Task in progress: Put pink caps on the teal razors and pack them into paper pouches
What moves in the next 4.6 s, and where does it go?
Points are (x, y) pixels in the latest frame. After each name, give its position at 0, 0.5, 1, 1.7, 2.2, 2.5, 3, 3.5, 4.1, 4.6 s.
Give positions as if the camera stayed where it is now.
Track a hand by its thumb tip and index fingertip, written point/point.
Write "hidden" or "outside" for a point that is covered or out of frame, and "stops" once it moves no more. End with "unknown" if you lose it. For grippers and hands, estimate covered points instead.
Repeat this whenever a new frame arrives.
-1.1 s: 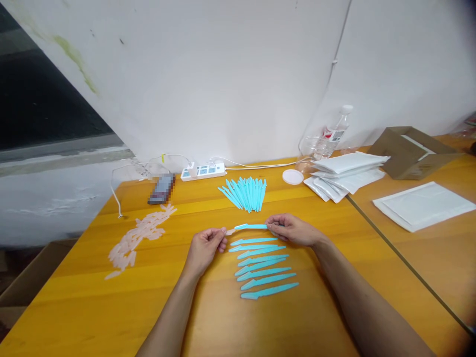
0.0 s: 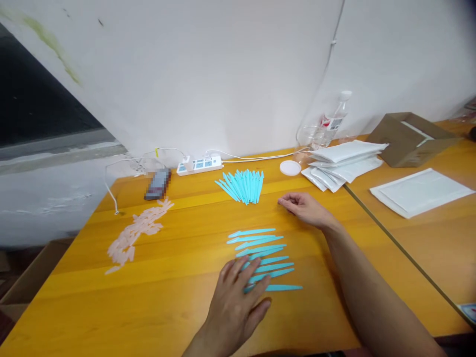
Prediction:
teal razor: (254, 232) (254, 232) (254, 232) (247, 223) (215, 212) (221, 213) (233, 203) hidden hidden hidden
pink razor cap: (234, 235) (234, 235) hidden hidden (230, 224) (237, 225) (252, 207) hidden hidden hidden
white paper pouch: (421, 191) (421, 191) (383, 202) (326, 219) (301, 218) (295, 216) (301, 216) (303, 216) (311, 217) (303, 217)
teal razor: (252, 238) (252, 238) (252, 238) (252, 238) (252, 238) (252, 238) (252, 238) (245, 229) (235, 218) (245, 202)
left hand: (262, 298)/(271, 277) (266, 278)/(269, 247) (245, 253)/(247, 232) (240, 226)/(245, 223) (220, 213)/(198, 197) (220, 210)/(203, 199) (227, 200)/(215, 200) (266, 216)/(268, 220) (237, 212)/(235, 199) (236, 197)/(223, 186)
right hand: (278, 199)/(281, 207) (377, 195)/(388, 192) unknown

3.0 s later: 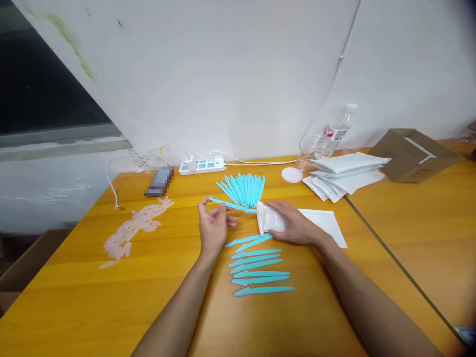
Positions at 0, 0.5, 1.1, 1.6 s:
teal razor: (248, 239) (243, 231) (236, 222) (246, 206)
left hand: (228, 203)/(216, 202) (265, 222)/(267, 225) (237, 215)/(236, 203) (237, 200)/(224, 189)

